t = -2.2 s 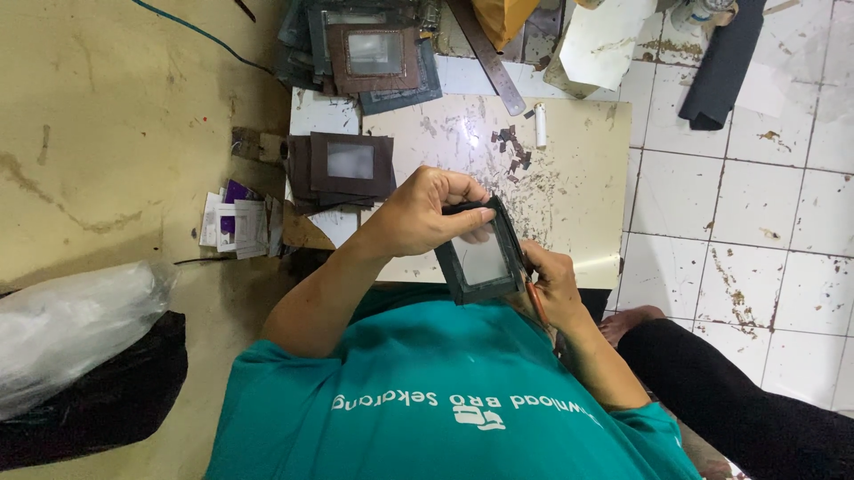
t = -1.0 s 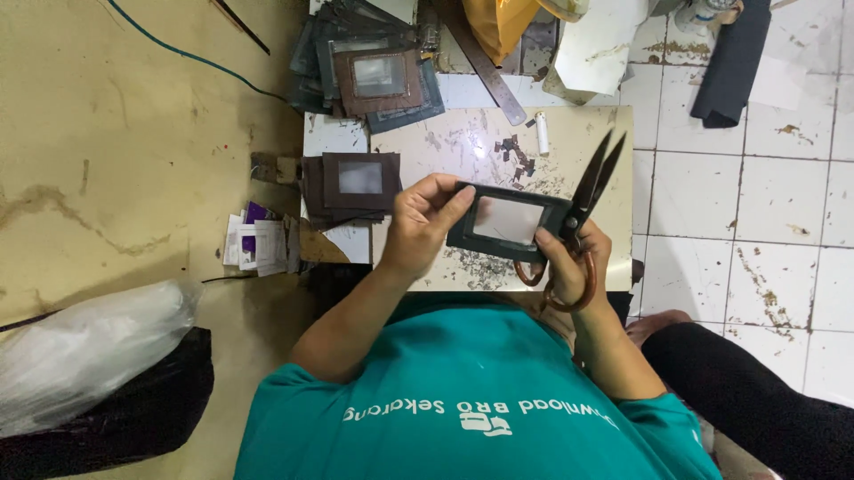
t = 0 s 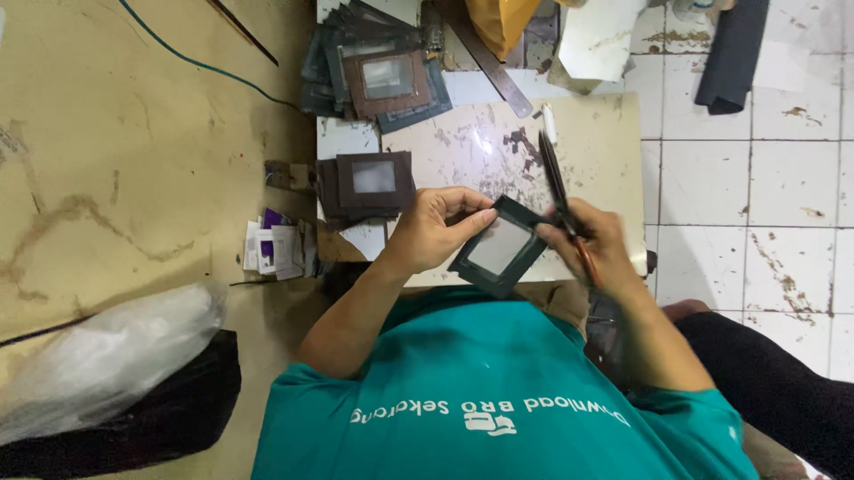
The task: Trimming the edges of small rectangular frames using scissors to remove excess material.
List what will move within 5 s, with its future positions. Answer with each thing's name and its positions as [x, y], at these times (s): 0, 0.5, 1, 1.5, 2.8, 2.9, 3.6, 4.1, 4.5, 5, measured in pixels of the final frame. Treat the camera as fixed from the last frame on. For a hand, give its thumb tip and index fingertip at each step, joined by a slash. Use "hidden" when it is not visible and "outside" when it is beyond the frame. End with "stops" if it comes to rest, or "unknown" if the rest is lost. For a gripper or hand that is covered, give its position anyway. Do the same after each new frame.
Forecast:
large scissors with orange-brown handles: [567, 220] [581, 203] [588, 205] [586, 211] [558, 180] [563, 177] [561, 199] [536, 237] stops
dark green frame with clear window: [499, 247] [522, 190] [532, 196] [529, 197] [501, 223] [497, 224] [492, 220] [498, 213] stops
left hand: [495, 217]/[499, 211] [499, 185]/[503, 175] [509, 189]/[511, 183] [509, 190]/[510, 185] [510, 199]/[519, 180] [508, 196]/[520, 181] [497, 192]/[511, 174] stops
right hand: [537, 226]/[541, 218] [593, 213]/[590, 190] [593, 211]/[597, 193] [598, 223]/[598, 201] [529, 176]/[539, 172] [529, 174]/[539, 167] [525, 197]/[530, 200] [516, 239]/[513, 241] stops

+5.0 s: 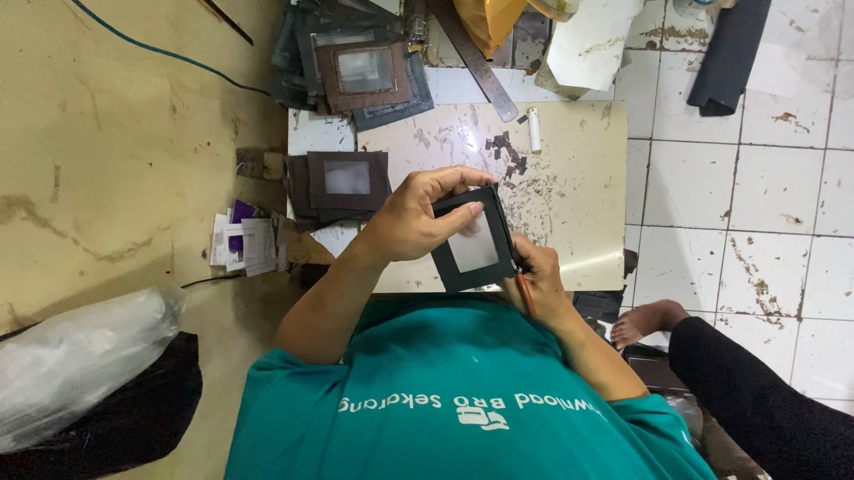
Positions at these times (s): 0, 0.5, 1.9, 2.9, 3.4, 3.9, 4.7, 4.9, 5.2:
large scissors with orange-brown handles: [515, 257] [525, 238] [561, 193] [558, 190] [549, 191] [530, 202] [558, 187] [556, 189] [547, 197]
dark green frame with clear window: [472, 240] [477, 231] [332, 185] [340, 187] stops
brown frame with clear window: [364, 73] [364, 73] [364, 73] [384, 73] [477, 224] [485, 244] [501, 233] [495, 234] [490, 232]
left hand: [477, 207]/[493, 184] [477, 196]/[490, 174] [293, 175]/[293, 169] [380, 75]/[365, 39] [485, 211]/[490, 200] [482, 225]/[487, 227] [464, 204]/[468, 212] stops
right hand: [490, 250]/[495, 263] [505, 240]/[506, 249] [542, 189]/[540, 199] [537, 188]/[535, 197] [505, 207]/[521, 182] [499, 214]/[505, 209] [525, 186]/[527, 191] [527, 189]/[529, 191] [512, 200]/[520, 195]

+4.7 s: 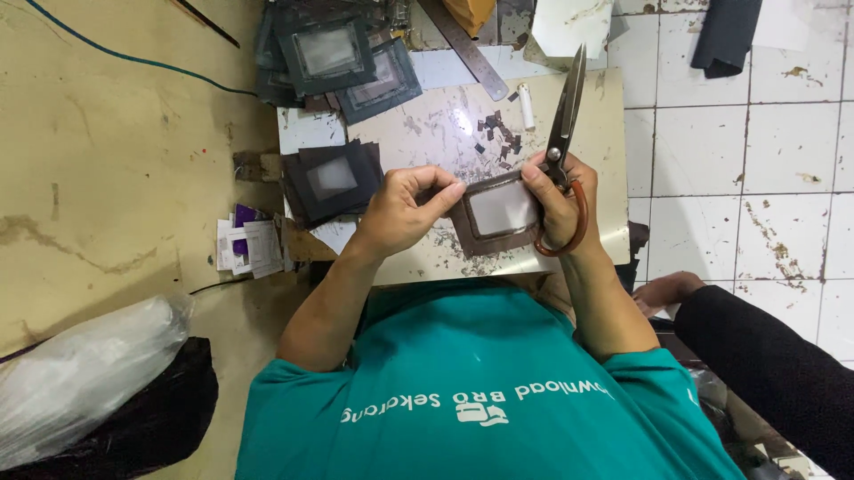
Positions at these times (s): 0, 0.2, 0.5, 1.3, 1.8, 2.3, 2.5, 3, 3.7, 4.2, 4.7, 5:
large scissors with orange-brown handles: [555, 160] [553, 162] [545, 172] [576, 158] [607, 161] [496, 244] [497, 243] [497, 240] [495, 236] [523, 200] [533, 154] [526, 200]
brown frame with clear window: [499, 212] [492, 213] [487, 212] [509, 199] [483, 168] [488, 171] [495, 173] [494, 171] [488, 170] [473, 198] [462, 221] [464, 225]
left hand: [459, 186]/[465, 193] [462, 186]/[466, 193] [457, 185]/[459, 193] [463, 179]/[470, 164] [454, 164]/[458, 149] [456, 167]/[460, 153] [459, 170]/[463, 156] [464, 169]/[468, 157] [461, 165]/[466, 153] [466, 184]/[474, 145] [482, 209]/[492, 190] [475, 204]/[486, 175]
right hand: [521, 162]/[524, 167] [523, 165]/[526, 167] [509, 178]/[517, 172] [543, 158]/[547, 158] [577, 160]/[572, 166] [516, 250]/[471, 259] [517, 248]/[474, 256] [513, 242]/[473, 256] [510, 236]/[478, 255] [486, 194]/[494, 173] [493, 177]/[506, 159] [495, 205]/[499, 192]

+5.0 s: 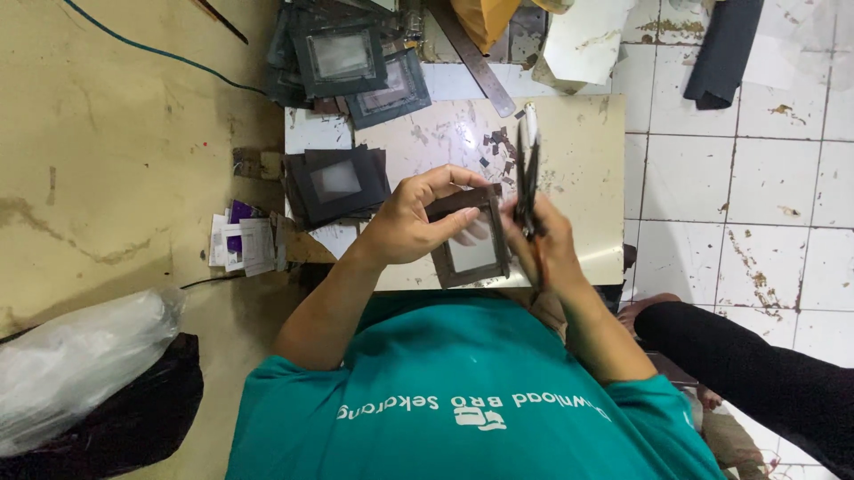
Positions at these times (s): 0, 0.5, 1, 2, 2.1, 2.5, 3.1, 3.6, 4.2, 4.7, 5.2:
large scissors with orange-brown handles: [527, 216] [516, 254] [517, 256] [573, 206] [576, 203] [581, 196] [584, 187] [581, 190] [554, 205] [554, 227] [561, 219]
brown frame with clear window: [470, 237] [474, 241] [474, 242] [501, 216] [505, 215] [510, 211] [511, 204] [508, 210] [482, 226] [486, 225] [491, 228]
left hand: [480, 217]/[493, 189] [481, 218]/[491, 192] [485, 217]/[494, 194] [467, 192]/[470, 182] [465, 187]/[470, 182] [456, 182]/[463, 182] [454, 187]/[462, 182] [452, 189]/[460, 184] [477, 208]/[485, 200] [478, 202]/[480, 194] [484, 201]/[487, 201]
right hand: [496, 219]/[501, 206] [497, 246]/[491, 251] [499, 252]/[498, 263] [536, 208]/[549, 212] [537, 204]/[550, 205] [547, 197]/[558, 196] [550, 187]/[558, 184] [548, 191]/[557, 188] [518, 219]/[524, 203] [563, 239]/[560, 217] [569, 219]/[563, 202]

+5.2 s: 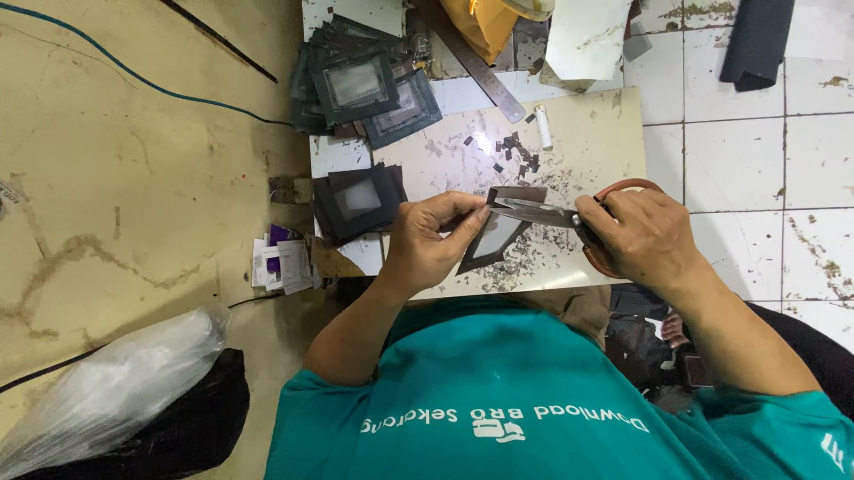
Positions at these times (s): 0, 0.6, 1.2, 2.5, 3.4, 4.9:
large scissors with orange-brown handles: [576, 219] [575, 214] [586, 211] [518, 253] [532, 251] [534, 194]
brown frame with clear window: [498, 232] [493, 231] [491, 210] [466, 243] [483, 233] [355, 193]
left hand: [489, 207]/[492, 206] [482, 208]/[487, 208] [479, 197]/[482, 192] [468, 213]/[484, 182] [484, 205]/[500, 179] [351, 73]/[353, 52]
right hand: [586, 218]/[576, 201] [578, 212]/[577, 198] [568, 209]/[573, 201] [489, 255]/[494, 261] [513, 258]/[514, 264] [516, 201]/[514, 209]

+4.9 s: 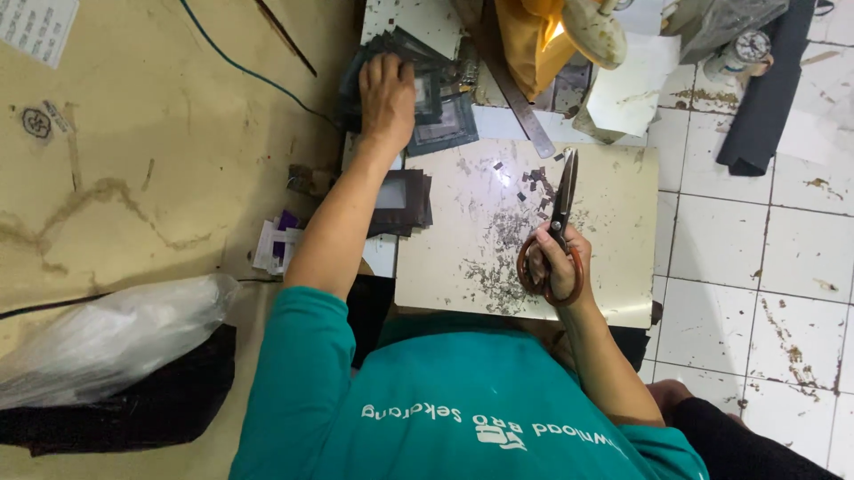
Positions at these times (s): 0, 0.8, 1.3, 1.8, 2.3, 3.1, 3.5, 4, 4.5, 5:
large scissors with orange-brown handles: [556, 228] [587, 225] [606, 226] [609, 231] [610, 228] [590, 234] [605, 227] [627, 214] [631, 210] [567, 269]
dark green frame with clear window: [414, 91] [512, 251] [522, 250] [525, 251] [528, 252] [528, 254] [524, 254] [539, 245] [541, 243] [519, 232]
left hand: [401, 84]/[407, 66] [523, 232]/[526, 228] [525, 224]/[527, 232] [518, 224]/[519, 230] [503, 213]/[508, 229] [539, 229]/[537, 236] [524, 226]/[524, 232] [499, 224]/[509, 203] [502, 219]/[510, 207] [499, 195]/[502, 186]
right hand: [538, 232]/[535, 238] [536, 234]/[556, 216] [560, 222]/[583, 219] [560, 226]/[586, 225] [562, 224]/[587, 221] [541, 230]/[566, 226] [556, 225]/[582, 223] [574, 210]/[602, 207] [578, 205]/[605, 203] [572, 280]/[537, 275]

